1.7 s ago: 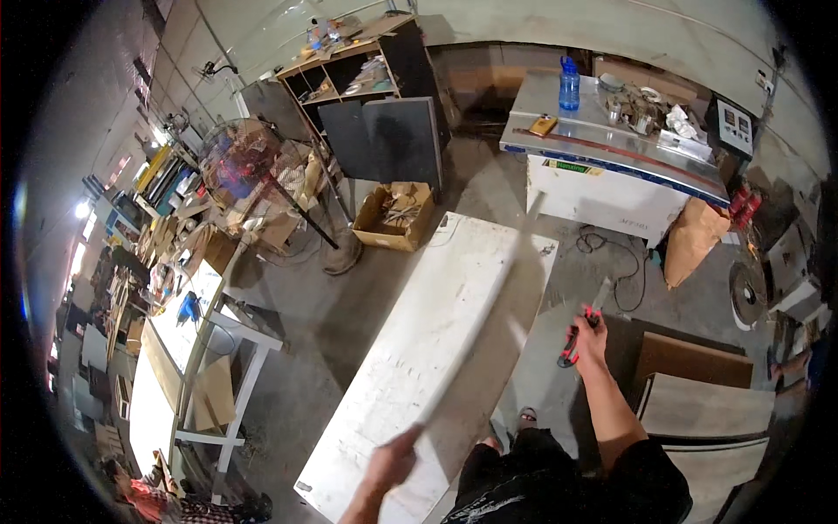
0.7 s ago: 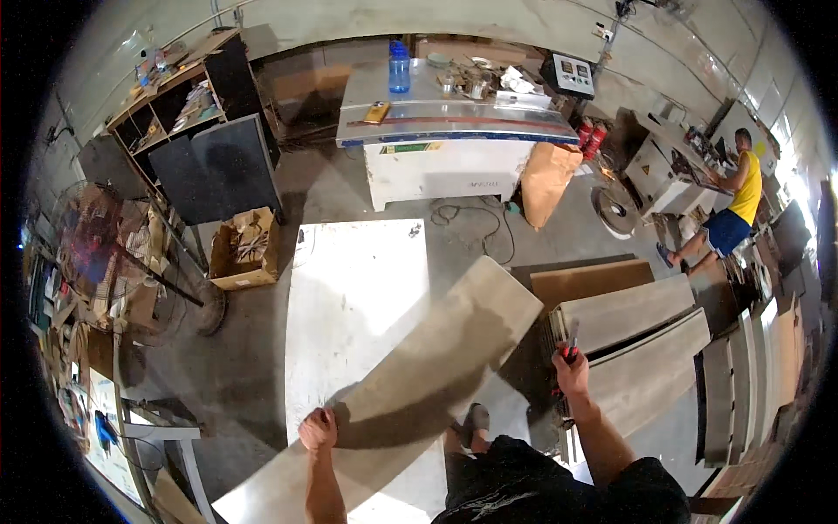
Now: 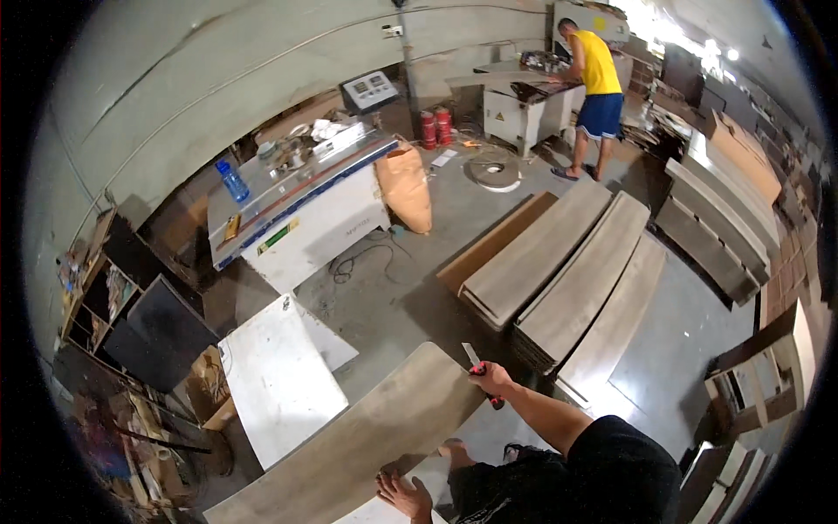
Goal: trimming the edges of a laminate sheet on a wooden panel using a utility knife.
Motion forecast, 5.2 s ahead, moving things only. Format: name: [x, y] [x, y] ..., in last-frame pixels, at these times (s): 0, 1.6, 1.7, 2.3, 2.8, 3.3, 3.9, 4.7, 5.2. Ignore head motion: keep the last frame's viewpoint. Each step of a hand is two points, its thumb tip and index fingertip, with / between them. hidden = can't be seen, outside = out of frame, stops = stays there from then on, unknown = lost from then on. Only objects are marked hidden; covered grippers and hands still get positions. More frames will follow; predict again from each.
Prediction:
red and black utility knife: [483, 375] [522, 420] [520, 419] [507, 418] [531, 433] [590, 474] outside outside outside
long wood-grain laminated panel: [360, 445] [390, 476] [389, 478] [381, 505] [374, 499] [406, 484] [412, 515] outside outside
left hand: [415, 478]/[392, 468] [505, 456]/[505, 453] [506, 459]/[507, 455] [507, 501]/[504, 497] [512, 501]/[498, 504] outside/[511, 523] outside outside outside
right hand: [469, 374]/[476, 369] [524, 426]/[522, 414] [520, 423]/[518, 411] [500, 424]/[501, 413] [521, 444]/[521, 432] [579, 484]/[576, 482] outside outside outside

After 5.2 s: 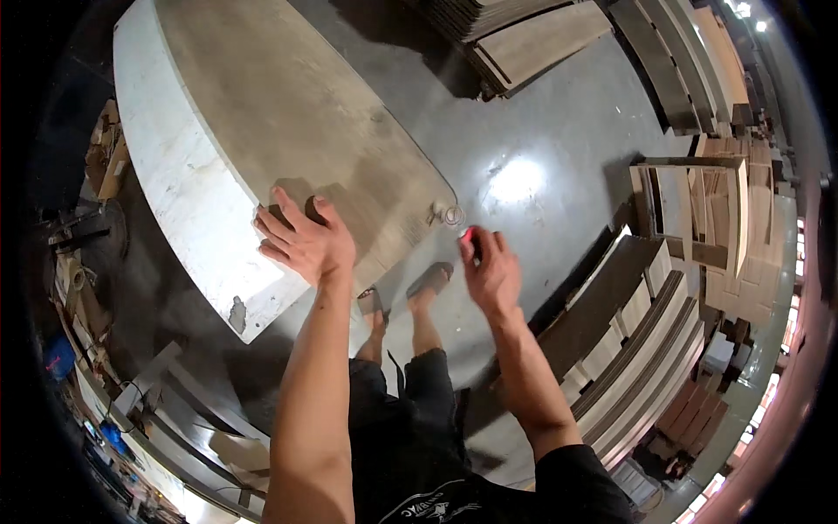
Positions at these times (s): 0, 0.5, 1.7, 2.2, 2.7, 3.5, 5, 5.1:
red and black utility knife: [466, 236] [476, 228] [400, 105] [421, 126] [484, 155] [340, 40] outside outside
long wood-grain laminated panel: [295, 124] [295, 122] [293, 115] [289, 111] [285, 105] [281, 94] [259, 60] [255, 69]
left hand: [317, 196]/[277, 186] [321, 200]/[282, 183] [322, 213]/[285, 193] [329, 213]/[290, 195] [329, 216]/[292, 199] [340, 231]/[296, 200] [364, 247]/[321, 225] [370, 257]/[337, 237]
right hand: [462, 241]/[472, 231] [473, 231]/[485, 224] [391, 106]/[400, 100] [408, 139]/[413, 141] [485, 158]/[475, 152] [331, 38]/[341, 37] outside outside

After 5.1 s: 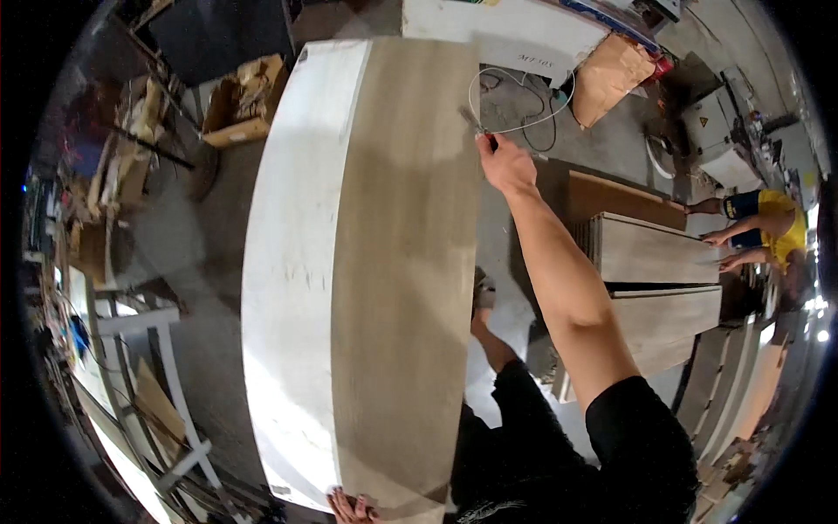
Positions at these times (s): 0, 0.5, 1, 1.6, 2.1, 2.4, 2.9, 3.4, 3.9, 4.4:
red and black utility knife: [487, 136] [493, 52] [533, 279] [532, 86] [532, 71] [498, 54] [528, 104] [521, 291] [484, 290] [492, 452]
long wood-grain laminated panel: [406, 262] [387, 235] [414, 149] [419, 145] [423, 142] [424, 140] [429, 143] [432, 226] [408, 326] [410, 413]
left hand: [375, 505]/[367, 489] [370, 494]/[343, 478] [398, 151]/[375, 121] [394, 151]/[376, 124] [397, 151]/[379, 122] [395, 151]/[381, 119] [401, 135]/[385, 110] [397, 146]/[378, 118] [388, 456]/[373, 433] [386, 452]/[375, 433]
right hand: [481, 135]/[494, 136] [487, 49]/[491, 59] [520, 256]/[518, 264] [488, 77]/[498, 80] [484, 60]/[494, 67] [495, 54]/[492, 60] [498, 107]/[489, 96] [485, 308]/[473, 299] [488, 299]/[481, 292] [459, 464]/[447, 460]

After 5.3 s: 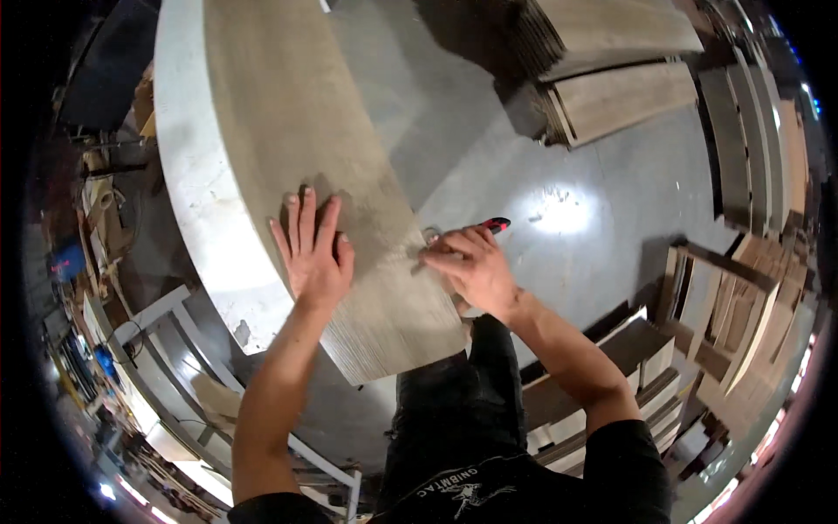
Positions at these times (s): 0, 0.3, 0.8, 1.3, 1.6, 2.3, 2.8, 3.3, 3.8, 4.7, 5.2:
red and black utility knife: [484, 228] [513, 324] [510, 335] [382, 398] [391, 383] [375, 409] [456, 436] [543, 407] [553, 240] hidden hidden
long wood-grain laminated panel: [334, 190] [352, 211] [339, 228] [338, 241] [335, 238] [319, 203] [293, 226] [272, 133] [309, 114] [397, 261] [536, 435]
left hand: [330, 230]/[319, 193] [338, 226]/[336, 190] [332, 216]/[327, 182] [356, 218]/[337, 178] [358, 218]/[338, 177] [362, 271]/[372, 237] [363, 372]/[380, 348] [396, 364]/[385, 339] [386, 347]/[388, 339] [480, 405]/[488, 382] [613, 463]/[607, 448]
right hand: [445, 265]/[423, 254] [477, 353]/[459, 347] [472, 343]/[459, 331] [346, 391]/[334, 379] [396, 380]/[400, 373] [372, 409]/[378, 398] [472, 432]/[469, 420] [561, 398]/[562, 381] [533, 235]/[529, 218] [358, 80]/[361, 92] [326, 313]/[313, 305]

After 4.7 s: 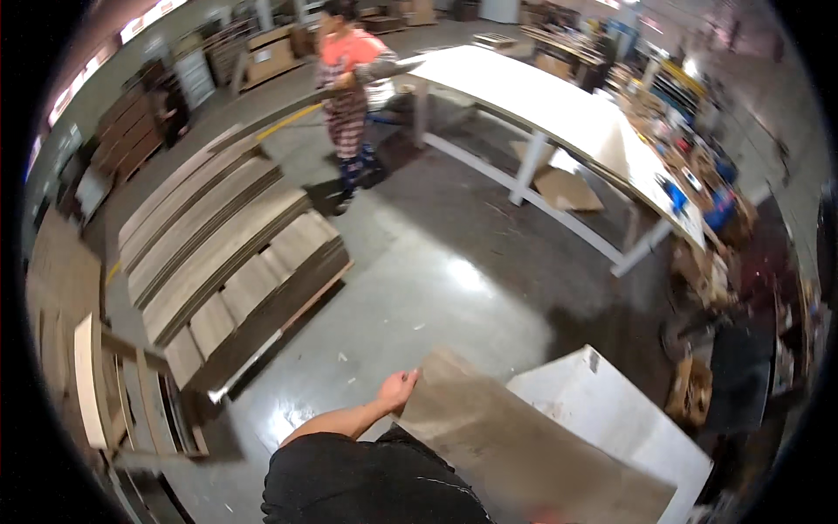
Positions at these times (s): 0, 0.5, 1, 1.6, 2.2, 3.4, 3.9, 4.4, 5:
red and black utility knife: hidden hidden [490, 440] [314, 407] [231, 338] [198, 258] [226, 256] [201, 249] [203, 311]
long wood-grain laminated panel: [524, 452] [439, 398] [391, 422] [252, 408] [200, 353] [191, 255] [234, 254] [209, 280] [215, 268]
left hand: [417, 371]/[407, 378] [279, 368]/[292, 378] [179, 448]/[195, 439] [144, 471]/[156, 477] [135, 458]/[144, 466] [121, 310]/[126, 312] [146, 307]/[144, 310] [145, 297]/[143, 300] [151, 314]/[153, 319]
right hand: [574, 506]/[566, 500] [579, 455]/[575, 436] [521, 423]/[507, 396] [311, 380]/[304, 377] [227, 318]/[227, 322] [196, 244]/[198, 246] [213, 255]/[216, 254] [202, 234]/[204, 238] [199, 318]/[204, 314]

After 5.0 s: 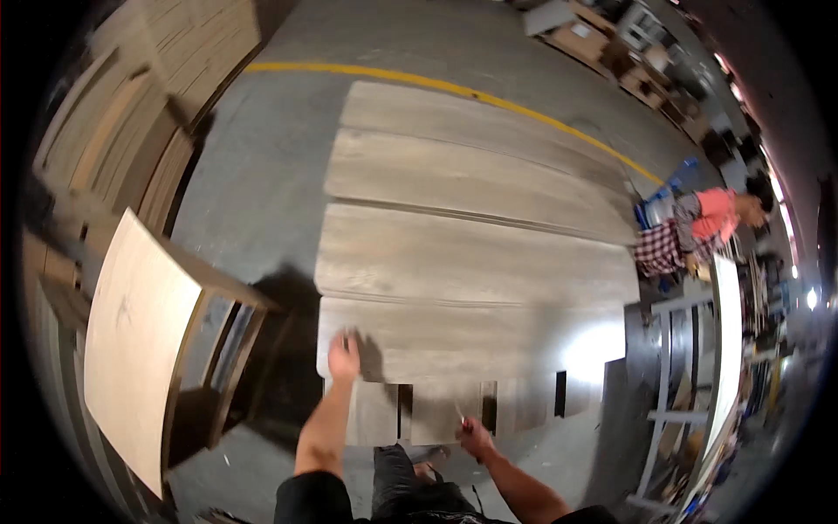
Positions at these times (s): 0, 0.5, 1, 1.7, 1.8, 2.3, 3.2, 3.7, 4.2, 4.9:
red and black utility knife: [467, 427] [475, 516] outside outside outside outside outside outside outside outside
left hand: [348, 340]/[340, 334] [427, 468]/[422, 462] [479, 507]/[474, 497] outside outside outside outside outside outside outside
right hand: [455, 431]/[462, 426] [475, 511]/[473, 509] outside outside outside outside outside outside outside outside

